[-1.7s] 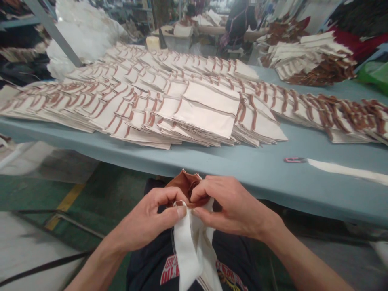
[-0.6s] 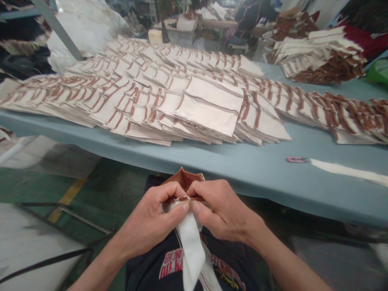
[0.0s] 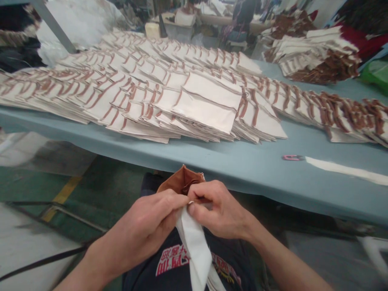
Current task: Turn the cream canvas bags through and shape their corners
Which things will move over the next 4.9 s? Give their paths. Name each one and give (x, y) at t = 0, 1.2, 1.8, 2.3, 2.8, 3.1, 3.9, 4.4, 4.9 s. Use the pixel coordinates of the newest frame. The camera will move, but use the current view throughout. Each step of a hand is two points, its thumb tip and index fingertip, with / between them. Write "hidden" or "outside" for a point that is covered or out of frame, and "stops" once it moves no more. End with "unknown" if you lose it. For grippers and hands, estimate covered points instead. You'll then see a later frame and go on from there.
cream canvas bag with brown lining: (193, 226) (191, 233) (195, 233) (193, 233) (192, 228) (191, 225) (198, 223) (198, 226) (237, 237)
left hand: (178, 209)/(192, 209) (183, 215)/(174, 221) (193, 210)/(174, 226) (185, 218)/(172, 232) (181, 229)/(168, 240) (189, 232)/(176, 243) (209, 281)/(173, 285) (169, 219)/(150, 237) (206, 197)/(207, 209)
right hand: (194, 210)/(201, 215) (196, 223)/(198, 227) (200, 216)/(204, 224) (203, 221)/(202, 227) (190, 210)/(195, 222) (190, 203)/(192, 218) (222, 191)/(202, 204) (235, 187)/(238, 201) (272, 194)/(270, 214)

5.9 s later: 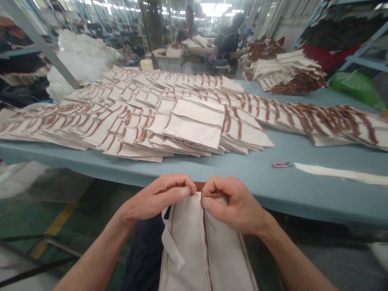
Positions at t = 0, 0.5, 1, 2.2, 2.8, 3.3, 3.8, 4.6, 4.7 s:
cream canvas bag with brown lining: (203, 242) (213, 217) (223, 222) (207, 238) (205, 240) (203, 239) (196, 241) (193, 243) (194, 243)
left hand: (190, 193)/(190, 203) (184, 193)/(186, 178) (187, 197)/(190, 189) (193, 215)/(199, 214) (191, 210)/(192, 220) (194, 209)/(195, 224) (192, 214)/(189, 227) stops
right hand: (205, 201)/(214, 206) (229, 186)/(239, 196) (246, 189)/(252, 199) (207, 219)/(215, 225) (206, 215)/(211, 219) (203, 217)/(215, 219) (200, 223)/(206, 223) (200, 218)/(203, 222) (200, 218)/(202, 222)

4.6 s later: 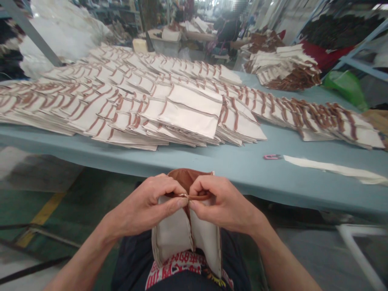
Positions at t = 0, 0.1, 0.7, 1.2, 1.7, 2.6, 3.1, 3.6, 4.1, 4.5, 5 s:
cream canvas bag with brown lining: (187, 225) (187, 225) (186, 221) (187, 220) (185, 224) (172, 212) (165, 218) (164, 216) (167, 217) (167, 216) (162, 221)
left hand: (185, 199)/(182, 208) (184, 199)/(183, 208) (183, 203)/(177, 214) (182, 202)/(176, 215) (183, 210)/(169, 218) (180, 186)/(164, 204) (180, 193)/(172, 216) (175, 198)/(171, 211) (179, 200)/(182, 208) (173, 194)/(175, 203) (166, 204)/(169, 213)
right hand: (194, 202)/(197, 206) (194, 202)/(196, 206) (189, 197)/(189, 205) (199, 199)/(194, 209) (195, 204)/(194, 211) (184, 188)/(189, 190) (168, 212)/(181, 208) (172, 210)/(177, 210) (183, 230)/(176, 214) (183, 204)/(182, 205) (176, 203)/(175, 201)

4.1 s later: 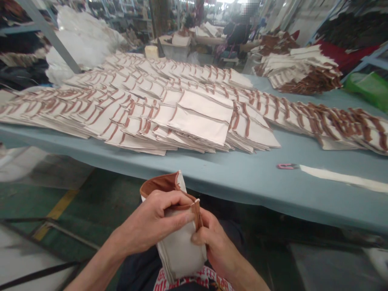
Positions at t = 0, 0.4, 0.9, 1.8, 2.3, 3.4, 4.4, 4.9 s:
cream canvas bag with brown lining: (177, 229) (178, 229) (173, 234) (180, 234) (181, 236) (176, 241) (180, 238) (181, 231)
left hand: (190, 212)/(193, 221) (184, 205)/(186, 214) (177, 216)/(180, 226) (185, 206)/(191, 207) (182, 209)/(186, 219) (188, 217)/(184, 219) (182, 217)/(191, 229) (182, 214)/(197, 221)
right hand: (193, 244)/(186, 226) (195, 219)/(193, 216) (188, 217)/(185, 211) (194, 212)/(193, 212) (192, 213)/(193, 218) (186, 220)/(190, 225) (185, 219)/(189, 220) (186, 214)/(192, 216)

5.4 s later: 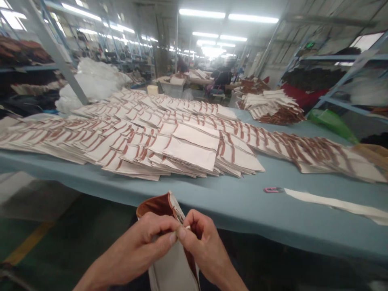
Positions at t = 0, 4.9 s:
cream canvas bag with brown lining: (171, 247) (200, 212)
bunch of long white fabric strips: (336, 204) (297, 195)
left hand: (181, 237)/(183, 251) (206, 206)/(205, 208)
right hand: (176, 229)/(188, 235) (227, 193)/(229, 195)

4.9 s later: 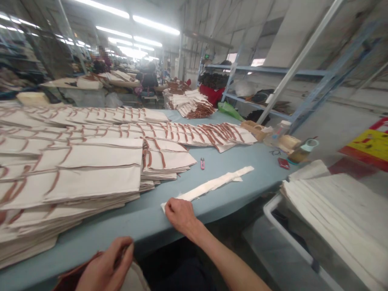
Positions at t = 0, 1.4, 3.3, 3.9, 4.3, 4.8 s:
cream canvas bag with brown lining: (112, 276) (158, 261) (158, 261) (158, 261) outside outside
short white fabric strip: hidden hidden (223, 163) (216, 152) (141, 201) (136, 268)
bunch of long white fabric strips: (209, 186) (210, 187) (203, 182) (199, 189) (208, 191) (208, 191)
left hand: (135, 248)/(137, 249) (169, 222)/(171, 213) (168, 219)/(174, 204) (168, 218)/(170, 207) (177, 244)/(176, 257) (120, 271)/(151, 232)
right hand: (165, 208)/(170, 209) (171, 209)/(173, 213) (235, 142)/(233, 142) (216, 143)/(214, 152) (137, 188)/(149, 200) (144, 262)/(163, 283)

